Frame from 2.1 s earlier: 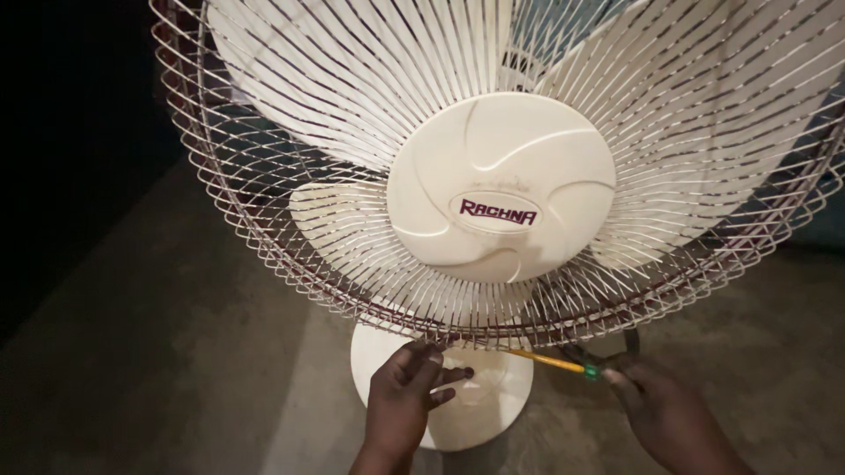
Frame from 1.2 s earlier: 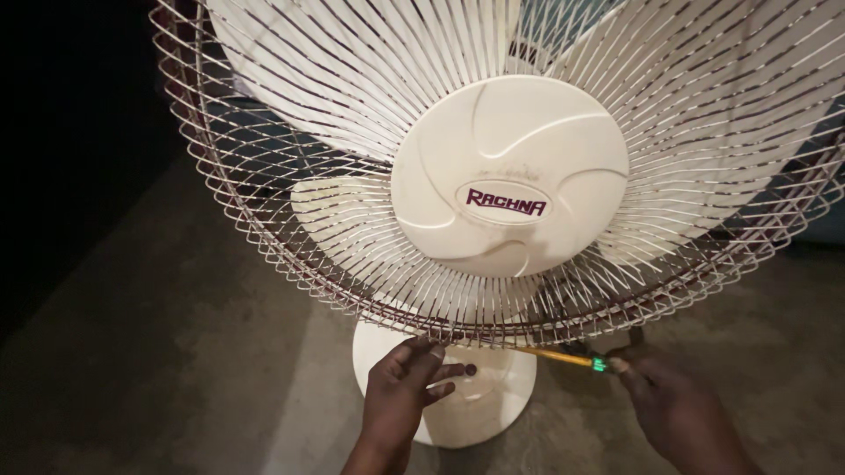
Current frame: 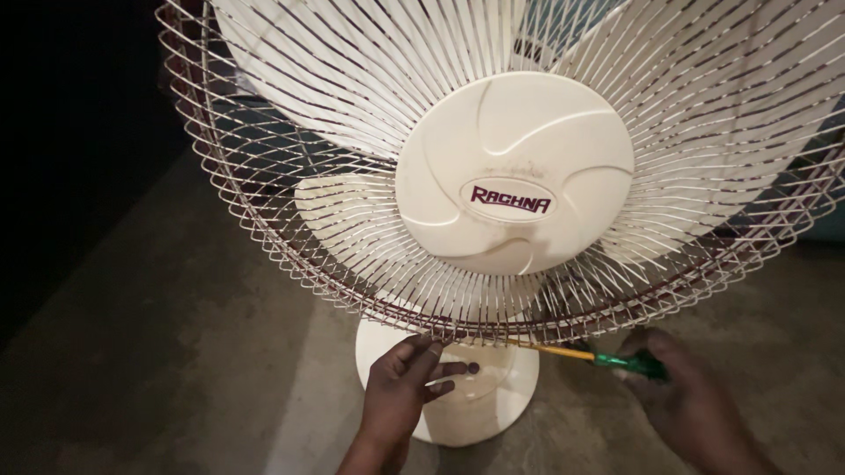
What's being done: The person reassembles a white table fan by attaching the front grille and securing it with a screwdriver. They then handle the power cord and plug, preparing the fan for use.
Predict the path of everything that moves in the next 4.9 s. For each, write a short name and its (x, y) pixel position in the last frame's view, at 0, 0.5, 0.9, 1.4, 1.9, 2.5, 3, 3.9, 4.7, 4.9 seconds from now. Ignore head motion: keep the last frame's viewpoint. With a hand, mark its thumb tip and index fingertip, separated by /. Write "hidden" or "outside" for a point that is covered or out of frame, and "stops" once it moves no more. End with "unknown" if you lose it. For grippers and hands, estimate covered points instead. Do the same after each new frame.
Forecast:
left hand: (437, 346)/(446, 342) (437, 351)/(449, 342) (438, 372)/(446, 339) (440, 385)/(442, 334) (435, 374)/(444, 335) (370, 316)/(438, 337) (377, 314)/(444, 339) (378, 315)/(444, 338) (377, 321)/(445, 341) (378, 323)/(446, 339)
right hand: (614, 373)/(628, 349) (616, 374)/(627, 352) (615, 372)/(620, 351) (621, 369)/(629, 345) (625, 362)/(624, 347) (623, 364)/(628, 353) (635, 364)/(633, 348) (635, 362)/(632, 345) (626, 368)/(628, 350) (618, 366)/(625, 342)

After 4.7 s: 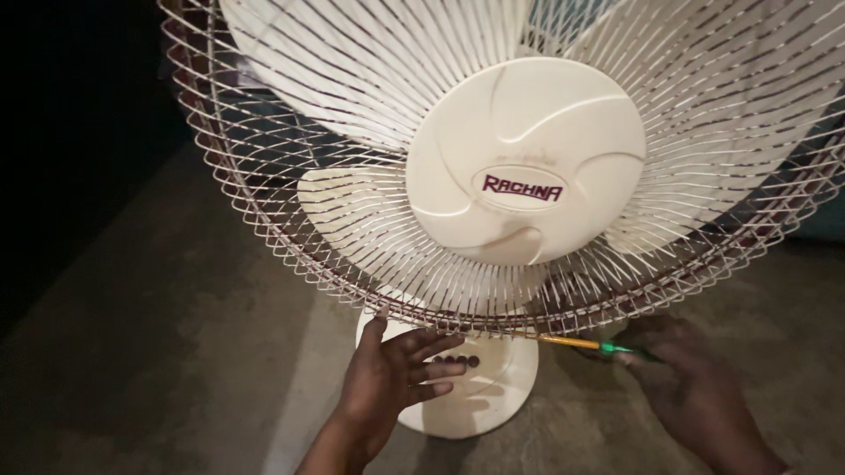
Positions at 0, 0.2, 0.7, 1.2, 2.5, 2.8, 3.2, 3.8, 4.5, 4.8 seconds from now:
left hand: (378, 313)/(446, 335) (379, 315)/(447, 333) (379, 314)/(446, 333) (442, 341)/(450, 336) (447, 331)/(455, 326) stops
right hand: (626, 363)/(629, 345) (618, 362)/(626, 337) (616, 359)/(618, 349) (616, 345)/(616, 328) (606, 374)/(610, 356) (619, 359)/(620, 337) (612, 364)/(614, 343) (614, 362)/(613, 341) (612, 352)/(605, 336) (604, 355)/(601, 335)

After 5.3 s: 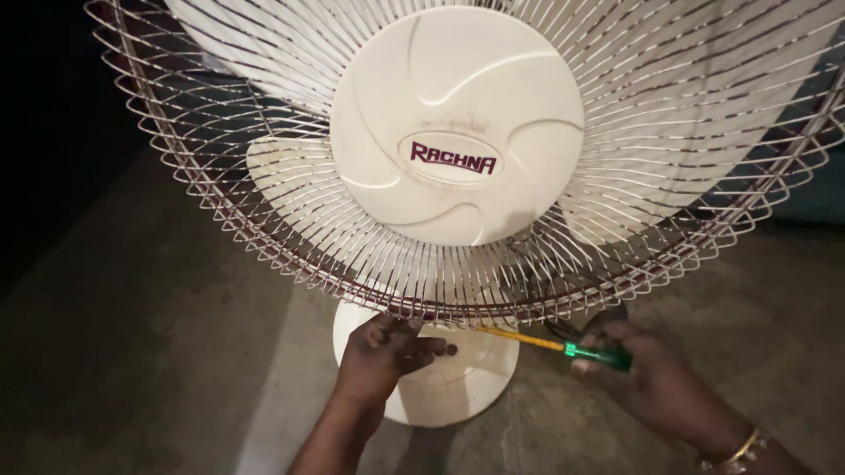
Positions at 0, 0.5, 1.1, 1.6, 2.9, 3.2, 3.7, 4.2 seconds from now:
screwdriver with green handle and yellow shaft: (561, 347) (560, 330) (563, 327) (564, 324) (568, 332) (564, 354) (568, 339) (567, 354)
left hand: (417, 320)/(429, 320) (411, 322)/(424, 325) (413, 321)/(422, 328) (413, 325)/(425, 324) (416, 326)/(427, 325) (414, 325)/(424, 327) (422, 326)/(428, 339) (422, 332)/(431, 345)
right hand: (578, 370)/(582, 350) (581, 343)/(576, 324) (583, 342)/(582, 325) (588, 340)/(590, 319) (586, 354)/(588, 329) (578, 359)/(578, 346) (594, 359)/(591, 343) (578, 371)/(580, 349)

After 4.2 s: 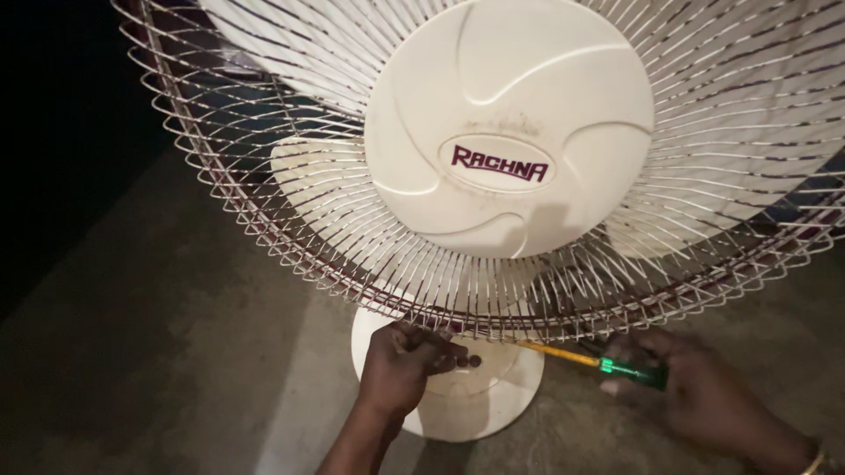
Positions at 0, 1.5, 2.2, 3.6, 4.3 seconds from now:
left hand: (446, 335)/(455, 348) (440, 332)/(444, 327) (445, 341)/(450, 332) (443, 345)/(450, 341) (441, 341)/(451, 325)
right hand: (609, 380)/(610, 357) (613, 370)/(612, 351) (628, 371)/(630, 343) stops

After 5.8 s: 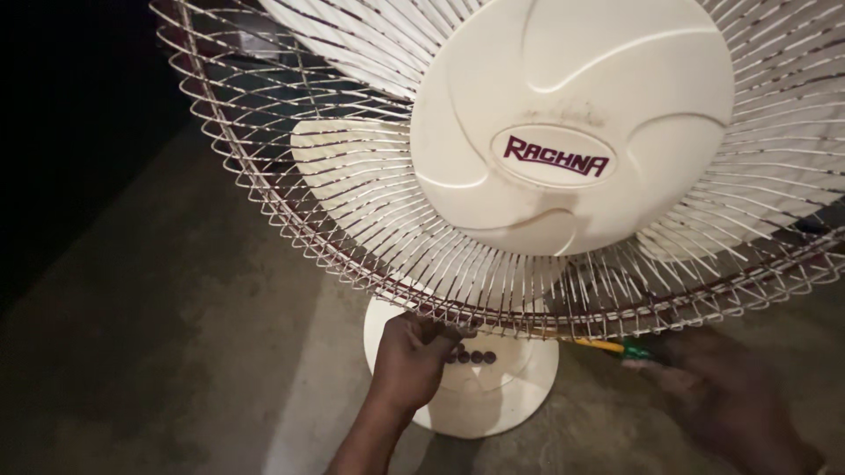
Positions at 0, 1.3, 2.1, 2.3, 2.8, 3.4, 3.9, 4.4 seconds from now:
screwdriver with green handle and yellow shaft: (621, 348) (627, 352) (620, 368) (615, 377) (646, 405) hidden hidden hidden
white table fan with wire grille: (570, 119) (570, 119) (570, 119) (570, 119) (570, 119) (561, 254) (574, 225) (591, 190)
left hand: (455, 334)/(467, 335) (457, 336)/(469, 334) (462, 336)/(473, 328) (462, 321)/(465, 317) (339, 312)/(340, 283) unknown
right hand: (643, 374)/(643, 348) (638, 374)/(645, 357) (637, 381)/(627, 375) (647, 387)/(641, 387) (660, 431)/(668, 410) unknown

